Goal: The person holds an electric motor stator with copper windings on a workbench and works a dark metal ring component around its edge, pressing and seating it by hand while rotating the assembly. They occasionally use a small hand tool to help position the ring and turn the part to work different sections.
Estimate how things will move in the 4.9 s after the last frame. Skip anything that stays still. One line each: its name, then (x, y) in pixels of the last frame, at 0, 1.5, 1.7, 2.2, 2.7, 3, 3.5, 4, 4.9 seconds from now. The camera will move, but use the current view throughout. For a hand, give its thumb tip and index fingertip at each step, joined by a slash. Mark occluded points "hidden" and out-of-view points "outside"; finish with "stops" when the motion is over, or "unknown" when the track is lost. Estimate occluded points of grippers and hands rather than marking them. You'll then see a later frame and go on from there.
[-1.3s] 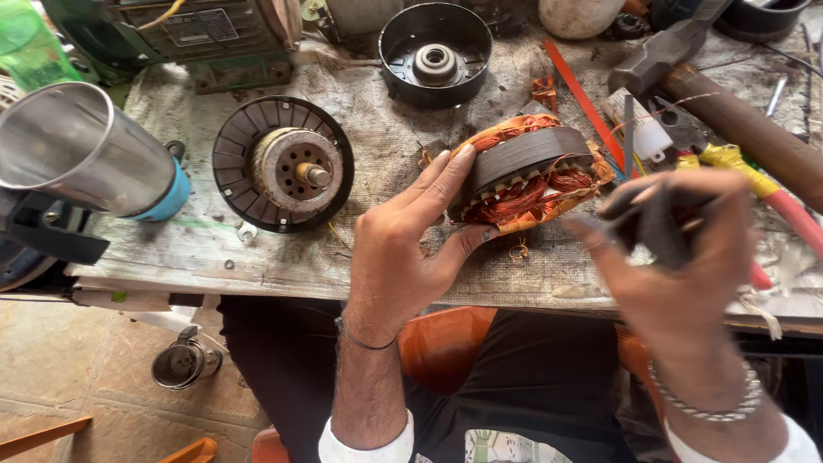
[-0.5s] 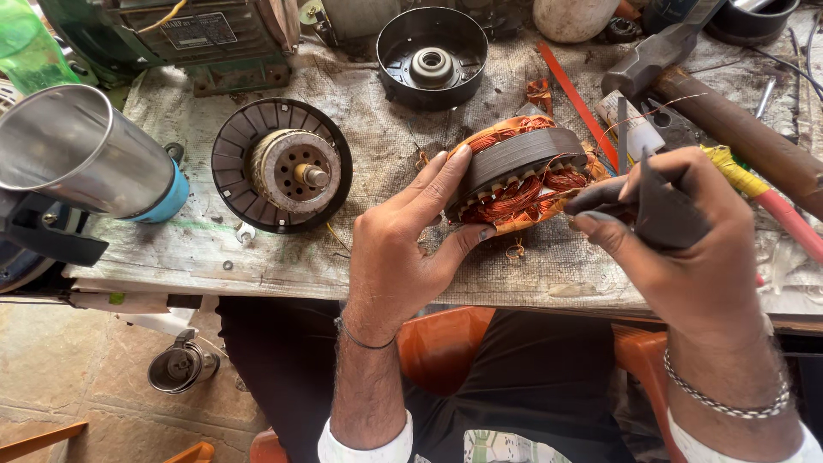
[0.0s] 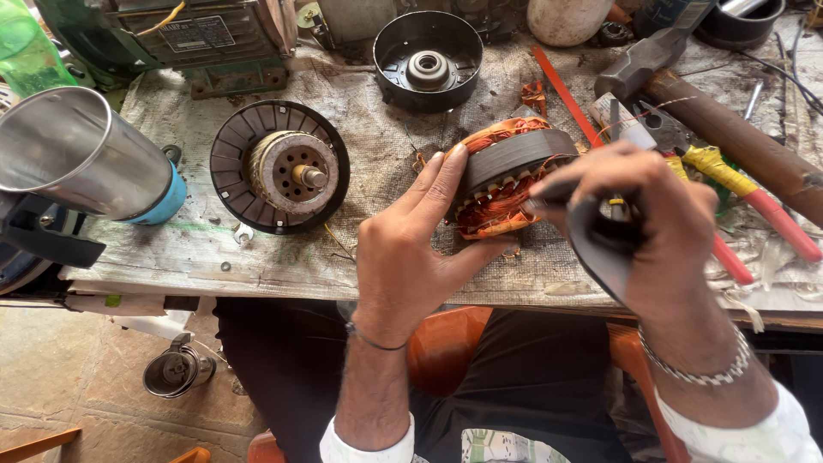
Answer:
dark folded sandpaper piece: (602, 242) (505, 240) (509, 241) (510, 236) (502, 239) (503, 240) (500, 236) (499, 237) (510, 240)
left hand: (514, 244)/(459, 146) (484, 244)/(461, 138) (481, 250)/(458, 143) (477, 241)/(463, 143) (482, 236)/(460, 145) (484, 240)/(466, 145) (480, 240)/(465, 140) (473, 237)/(461, 142) (489, 243)/(470, 143)
right hand: (540, 200)/(573, 195) (503, 247)/(511, 223) (501, 244)/(508, 245) (487, 224)/(504, 234) (497, 235)/(507, 245) (502, 239)/(527, 252) (486, 232)/(478, 229) (496, 236)/(506, 240) (503, 236)/(518, 241)

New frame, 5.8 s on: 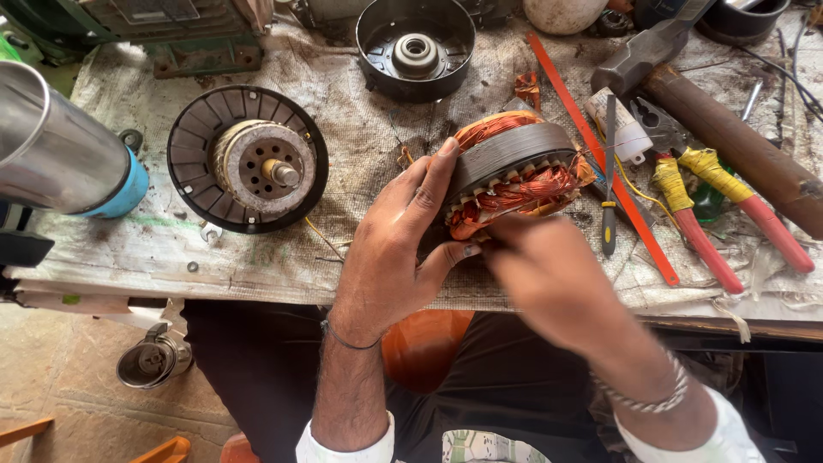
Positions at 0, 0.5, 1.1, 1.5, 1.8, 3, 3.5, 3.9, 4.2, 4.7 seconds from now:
dark folded sandpaper piece: (492, 242) (489, 251) (488, 252) hidden hidden (524, 225) hidden hidden hidden (549, 231)
right hand: (485, 255)/(468, 242) (494, 258)/(495, 253) (493, 264)/(496, 246) (503, 267)/(494, 242) (506, 275)/(504, 242) (509, 277)/(489, 226) (496, 269)/(477, 242) (492, 264)/(481, 243) (495, 273)/(481, 229) (506, 275)/(496, 228)

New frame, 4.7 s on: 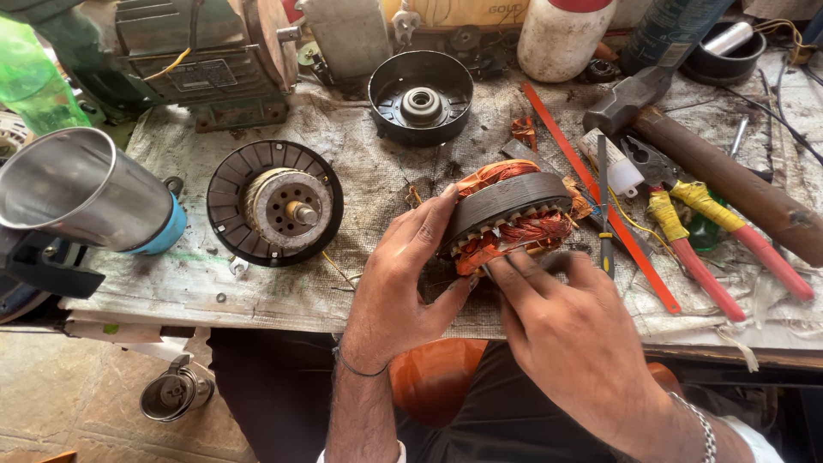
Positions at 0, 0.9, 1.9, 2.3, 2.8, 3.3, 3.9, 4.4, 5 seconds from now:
right hand: (507, 304)/(496, 259) (494, 283)/(492, 275) (494, 278)/(483, 265) (502, 282)/(503, 278) (499, 281)/(494, 270) (496, 288)/(495, 276) (508, 274)/(487, 266) (500, 286)/(500, 272) (514, 293)/(509, 274)

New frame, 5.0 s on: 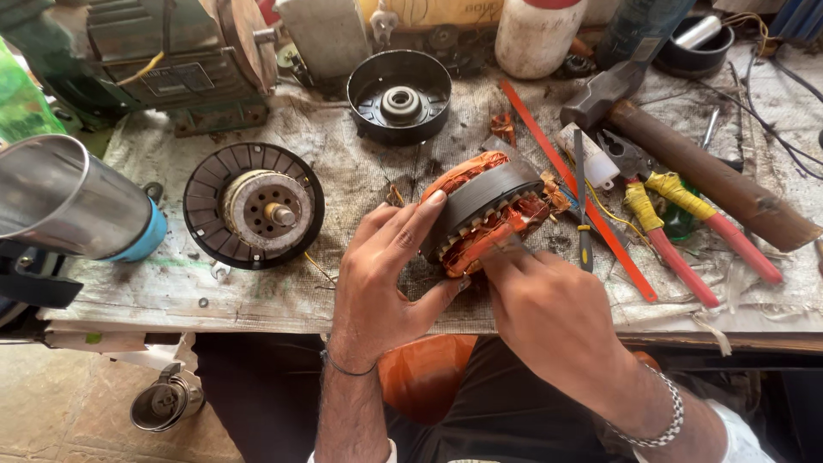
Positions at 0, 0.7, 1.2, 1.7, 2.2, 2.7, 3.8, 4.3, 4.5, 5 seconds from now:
right hand: (495, 287)/(490, 269) (478, 272)/(468, 264) (478, 270)/(465, 259) (474, 274)/(461, 266) (472, 277)/(470, 267) (474, 273)/(469, 266) (478, 267)/(466, 262) (487, 259)/(475, 260) (473, 278)/(473, 270) (478, 284)/(476, 276)

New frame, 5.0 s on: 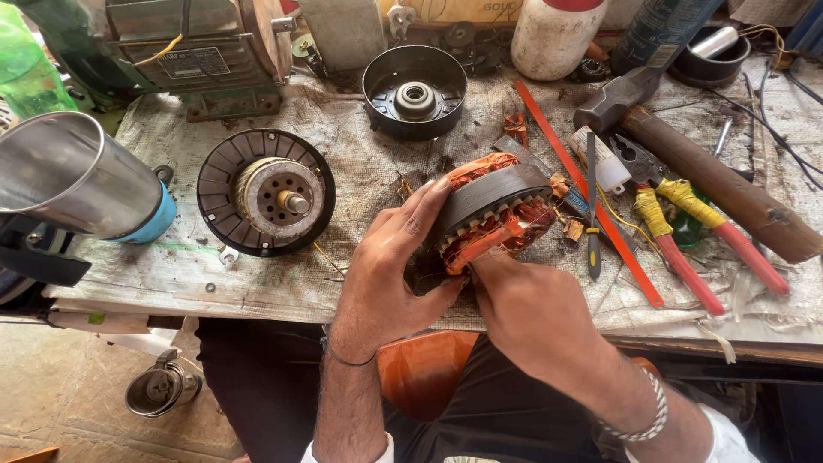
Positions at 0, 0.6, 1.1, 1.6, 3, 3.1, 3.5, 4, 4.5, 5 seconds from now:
left hand: (451, 286)/(441, 180) (466, 280)/(443, 178) (460, 272)/(391, 179) (468, 276)/(401, 181) (466, 276)/(407, 180) (466, 276)/(406, 179) (465, 275)/(405, 180) (467, 275)/(410, 183) (471, 276)/(424, 203) (460, 273)/(422, 204)
right hand: (485, 281)/(484, 274) (483, 277)/(480, 265) (489, 276)/(482, 263) (485, 275)/(479, 263) (489, 271)/(476, 257) (486, 271)/(478, 259) (491, 276)/(481, 261) (487, 273)/(476, 263) (492, 273)/(484, 262) (497, 277)/(479, 268)

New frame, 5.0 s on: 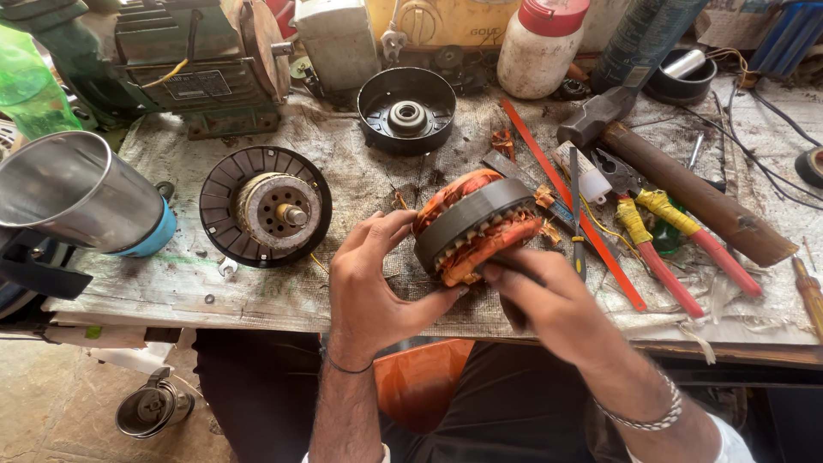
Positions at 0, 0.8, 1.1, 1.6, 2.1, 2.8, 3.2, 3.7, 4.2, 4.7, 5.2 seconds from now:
motor stator with copper windings: (476, 224) (476, 221) (477, 222) (481, 221) (480, 219) (466, 225) (462, 227) (459, 225) stops
dark folded sandpaper piece: (514, 270) hidden hidden (516, 262) (509, 254) (497, 266) (494, 264) (493, 260) (491, 262) (486, 261) (486, 268)
left hand: (452, 281)/(415, 215) (454, 279)/(416, 207) (455, 281)/(418, 209) (447, 283)/(424, 201) (444, 275)/(420, 196) (432, 285)/(410, 198) (436, 281)/(417, 198) (436, 281)/(414, 203) (434, 280)/(414, 204) (435, 290)/(410, 203) (432, 291)/(412, 207)
right hand: (487, 284)/(470, 276) (481, 278)/(472, 272) (479, 282)/(477, 276) (498, 289)/(482, 267) (495, 291)/(483, 263) (486, 305)/(466, 269) (479, 304)/(461, 262) (483, 301)/(467, 274) (483, 305)/(466, 273) (469, 304)/(457, 276) (468, 304)/(453, 267)

